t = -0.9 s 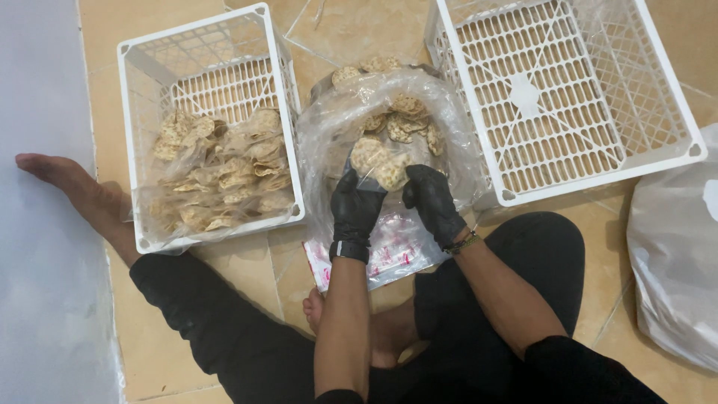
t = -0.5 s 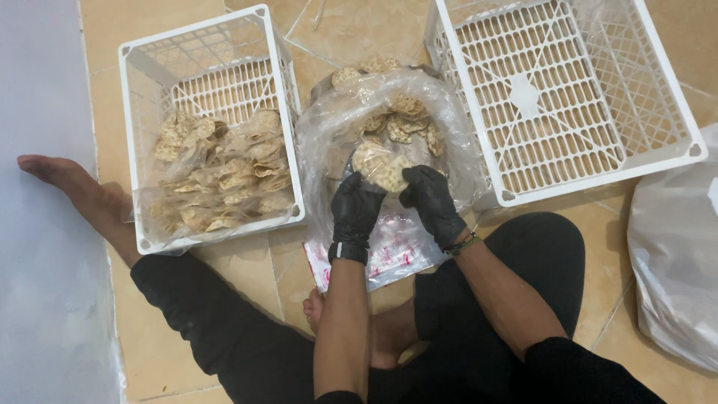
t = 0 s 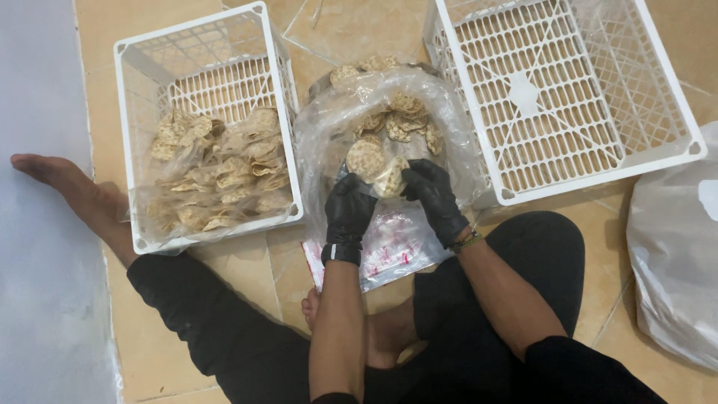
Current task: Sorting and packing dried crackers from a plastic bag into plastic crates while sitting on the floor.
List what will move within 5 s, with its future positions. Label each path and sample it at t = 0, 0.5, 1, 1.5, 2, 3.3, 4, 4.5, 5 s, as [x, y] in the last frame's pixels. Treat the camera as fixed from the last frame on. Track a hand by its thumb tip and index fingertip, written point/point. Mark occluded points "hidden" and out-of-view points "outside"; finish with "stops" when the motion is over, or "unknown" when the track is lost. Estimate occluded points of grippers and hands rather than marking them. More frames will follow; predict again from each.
small clear bag of crackers: [376, 167] [380, 170] [378, 175] [376, 175] [373, 176] [376, 173] [371, 185] [348, 185] [346, 183]
left hand: [353, 167]/[360, 152] [365, 174]/[370, 164] [363, 176]/[366, 165] [352, 170]/[359, 160] [352, 169]/[354, 161] [376, 173]/[366, 173] [321, 177]/[346, 163] [313, 180]/[334, 163] [323, 184]/[334, 172]
right hand: [402, 172]/[404, 169] [397, 167]/[408, 162] [386, 180]/[403, 165] [384, 185]/[391, 161] [389, 178]/[400, 158] [389, 173]/[397, 169] [400, 189]/[398, 186] [417, 175]/[413, 171] [372, 133]/[375, 116]

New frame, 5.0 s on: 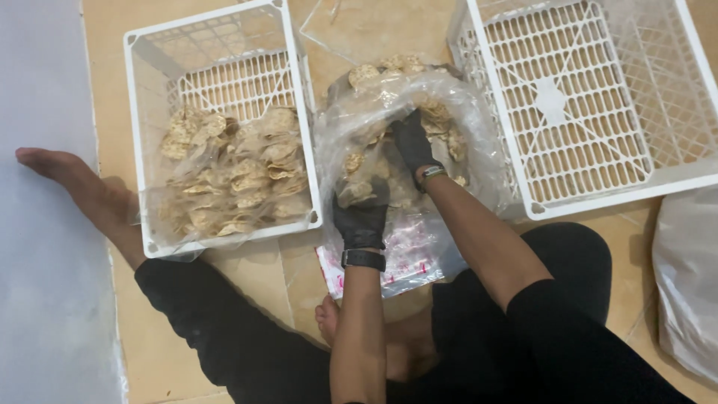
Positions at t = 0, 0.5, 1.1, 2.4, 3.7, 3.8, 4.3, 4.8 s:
small clear bag of crackers: [358, 191] [364, 189] [366, 188] [383, 195] [375, 200] [372, 201] [379, 190] [380, 200]
round tan cracker: hidden hidden [448, 143] [399, 197] hidden hidden hidden hidden
left hand: [333, 191]/[345, 179] [343, 178]/[356, 172] [344, 179]/[352, 173] [365, 179]/[376, 176] [353, 181]/[370, 172] [352, 184]/[365, 174] [360, 182]/[378, 183] [367, 199]/[355, 188]
right hand: [387, 140]/[389, 122] [385, 147]/[390, 136] [459, 148]/[459, 144] [406, 199]/[403, 198] [395, 230]/[393, 217] [387, 239]/[408, 195] [397, 194]/[396, 183] [397, 193]/[400, 176]

